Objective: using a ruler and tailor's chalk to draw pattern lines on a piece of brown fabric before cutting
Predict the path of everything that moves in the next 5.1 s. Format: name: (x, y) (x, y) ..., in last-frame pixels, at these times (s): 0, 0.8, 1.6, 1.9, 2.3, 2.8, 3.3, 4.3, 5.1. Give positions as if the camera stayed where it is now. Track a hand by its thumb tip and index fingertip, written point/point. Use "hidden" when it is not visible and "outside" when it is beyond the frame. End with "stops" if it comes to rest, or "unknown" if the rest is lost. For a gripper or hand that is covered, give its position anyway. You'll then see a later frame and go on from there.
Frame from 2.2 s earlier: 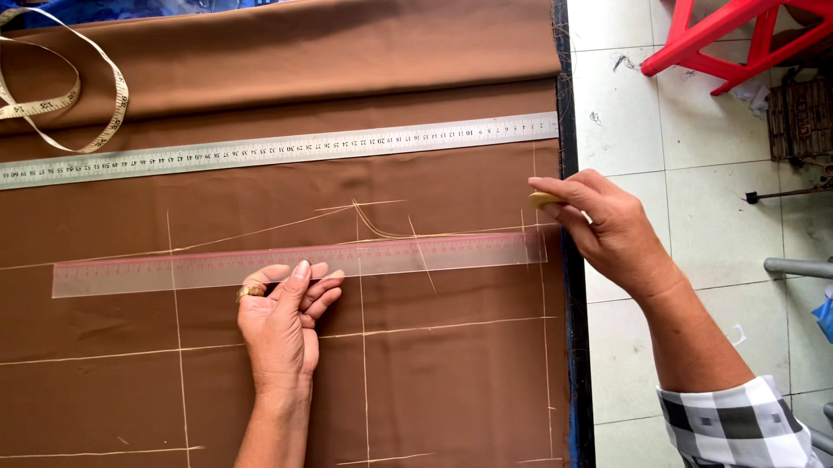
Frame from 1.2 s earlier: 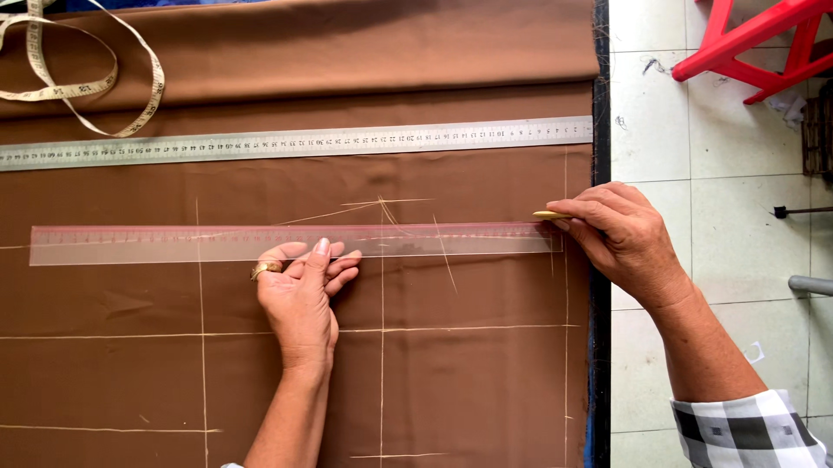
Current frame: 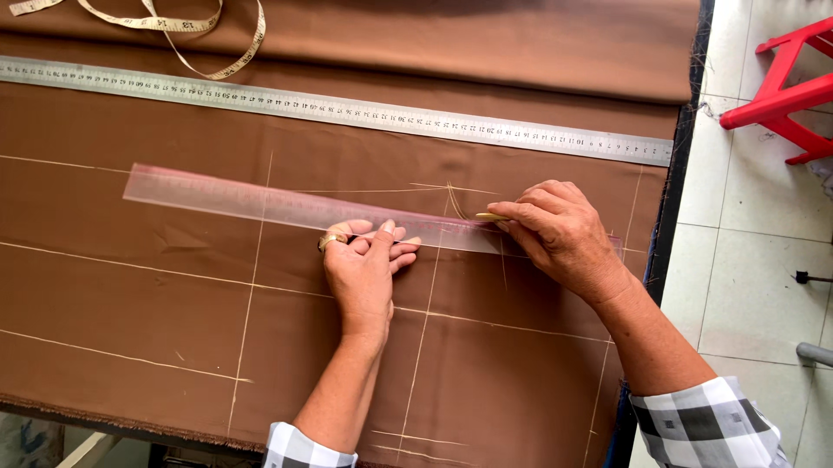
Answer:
clear pink-edged plastic ruler: (371, 221) (326, 160) (392, 124) (405, 120) (273, 214) (386, 334) outside (576, 392) (588, 382)
yellow tailor's chalk: (491, 216) (473, 210) (467, 195) (470, 160) (623, 250) (684, 410) outside outside (632, 225)
left hand: (387, 221)/(363, 225) (361, 173)/(340, 172) (395, 119)/(380, 106) (392, 112)/(373, 91) (223, 280)/(234, 242) (389, 349)/(394, 317) outside (576, 337)/(557, 274) (588, 334)/(576, 261)
right hand: (501, 217)/(494, 213) (481, 215)/(475, 206) (471, 203)/(471, 186) (476, 171)/(481, 156) (623, 253)/(638, 234) (685, 423)/(700, 397) outside outside (641, 220)/(648, 210)

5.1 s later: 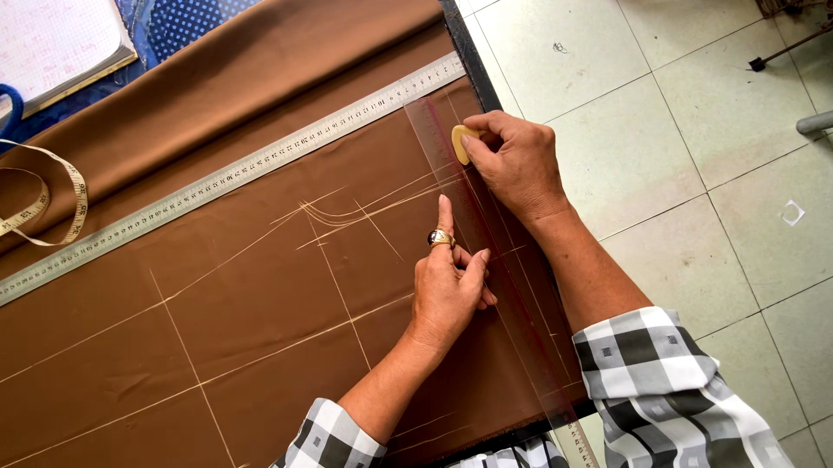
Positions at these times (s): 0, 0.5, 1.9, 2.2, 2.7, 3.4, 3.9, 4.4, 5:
clear pink-edged plastic ruler: (508, 296) (507, 293) (556, 374) (523, 322) (512, 294) (513, 286) (531, 318) (553, 355) (574, 387)
yellow tailor's chalk: (461, 143) (483, 197) (586, 379) (569, 257) (471, 141) (489, 190) (499, 212) (518, 248) (543, 291)
left hand: (483, 256)/(440, 201) (484, 257)/(441, 201) (524, 322)/(471, 267) (496, 271)/(446, 215) (490, 253)/(446, 200) (492, 255)/(450, 197) (512, 282)/(466, 227) (531, 314)/(480, 259) (548, 341)/(492, 288)
right hand: (464, 135)/(464, 123) (476, 177)/(481, 178) (579, 362)/(581, 361) (575, 253)/(572, 245) (476, 129)/(474, 118) (481, 171)/(485, 169) (493, 202)/(500, 198) (510, 243)/(521, 236) (535, 288)/(543, 283)

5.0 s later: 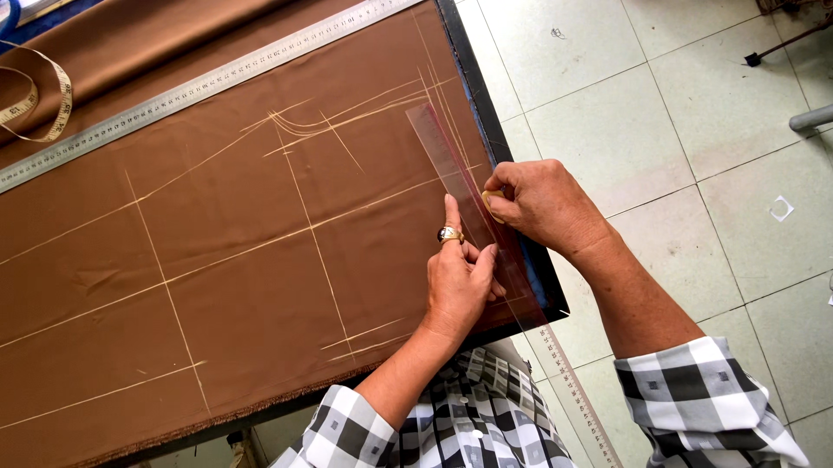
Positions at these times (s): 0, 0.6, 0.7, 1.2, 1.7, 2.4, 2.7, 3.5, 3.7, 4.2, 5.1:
clear pink-edged plastic ruler: (515, 292) (501, 302) (428, 295) (281, 403) (100, 421) (324, 325) (328, 321) (332, 319) (329, 321) (306, 321) (434, 340)
yellow tailor's chalk: (493, 204) (573, 233) (586, 223) (511, 288) (472, 270) (603, 209) (596, 252) (432, 311) (430, 306) (461, 309) (417, 263)
left hand: (494, 249)/(446, 200) (466, 258)/(424, 229) (404, 271)/(341, 228) (206, 413)/(192, 398) (68, 436)/(116, 406) (385, 301)/(350, 306) (398, 294)/(359, 295) (404, 288)/(359, 284) (398, 288)/(367, 283) (354, 285)/(321, 292) (474, 387)/(458, 375)
right hand: (486, 199)/(494, 196) (569, 246)/(562, 229) (576, 240)/(571, 215) (506, 291)/(500, 288) (480, 268)/(474, 271) (612, 208)/(601, 206) (603, 251)/(595, 252) (427, 314)/(439, 324) (429, 307)/(441, 318) (457, 310)/(474, 322) (418, 257)/(425, 264)

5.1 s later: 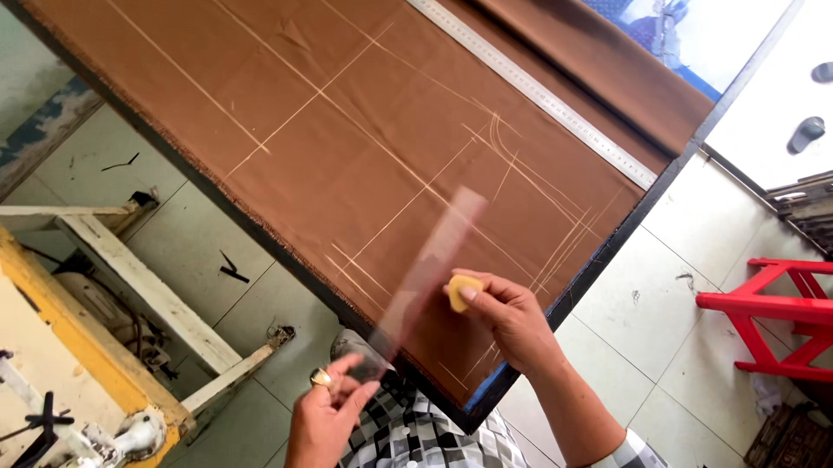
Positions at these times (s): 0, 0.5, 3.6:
clear pink-edged plastic ruler: (387, 338) (386, 307) (385, 257)
yellow tailor's chalk: (463, 291) (435, 336) hidden
left hand: (370, 395)/(368, 376) (380, 331)/(370, 297) (381, 263)/(384, 240)
right hand: (470, 290)/(466, 298) (437, 339)/(442, 344) unknown

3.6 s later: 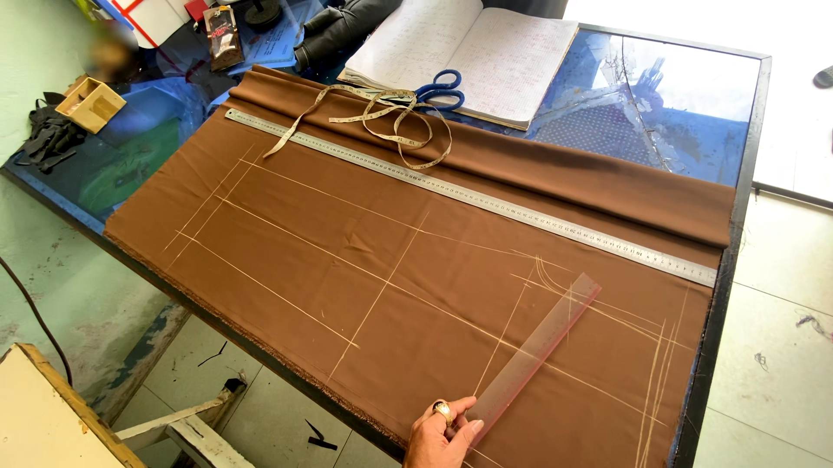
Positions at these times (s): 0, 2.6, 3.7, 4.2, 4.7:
clear pink-edged plastic ruler: (479, 416) (485, 425) (486, 426) (485, 452) outside
left hand: (477, 425)/(473, 398) (483, 429)/(477, 405) (482, 431)/(477, 406) outside/(463, 451) outside/(497, 461)

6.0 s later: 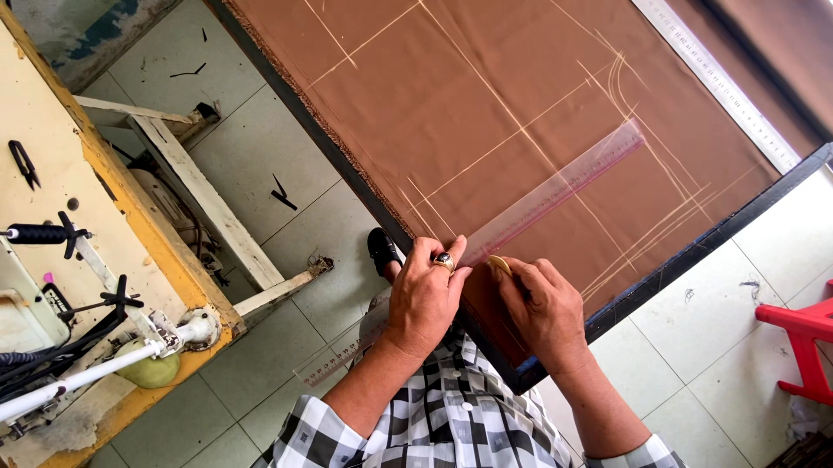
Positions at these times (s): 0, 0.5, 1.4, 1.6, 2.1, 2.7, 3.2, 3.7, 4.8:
clear pink-edged plastic ruler: (469, 252) (468, 249) (385, 268) (380, 250) (365, 213) (348, 188) (337, 179) (325, 172) (322, 134)
yellow tailor's chalk: (500, 265) (529, 280) (553, 357) (574, 341) (572, 317) (562, 311) (540, 295) (518, 279) (476, 242)
left hand: (470, 271)/(464, 237) (466, 268)/(462, 236) (403, 277)/(393, 267) (384, 252)/(374, 244) (378, 222)/(358, 208) (381, 206)/(357, 198) (383, 206)/(359, 198) (384, 203)/(362, 195) (360, 160)/(343, 155)
right hand: (499, 272)/(501, 262) (525, 288)/(532, 288) (556, 366)/(556, 354) (578, 353)/(571, 336) (578, 327)/(580, 315) (570, 318)/(570, 309) (547, 304)/(549, 294) (524, 287)/(525, 279) (481, 252)/(484, 243)

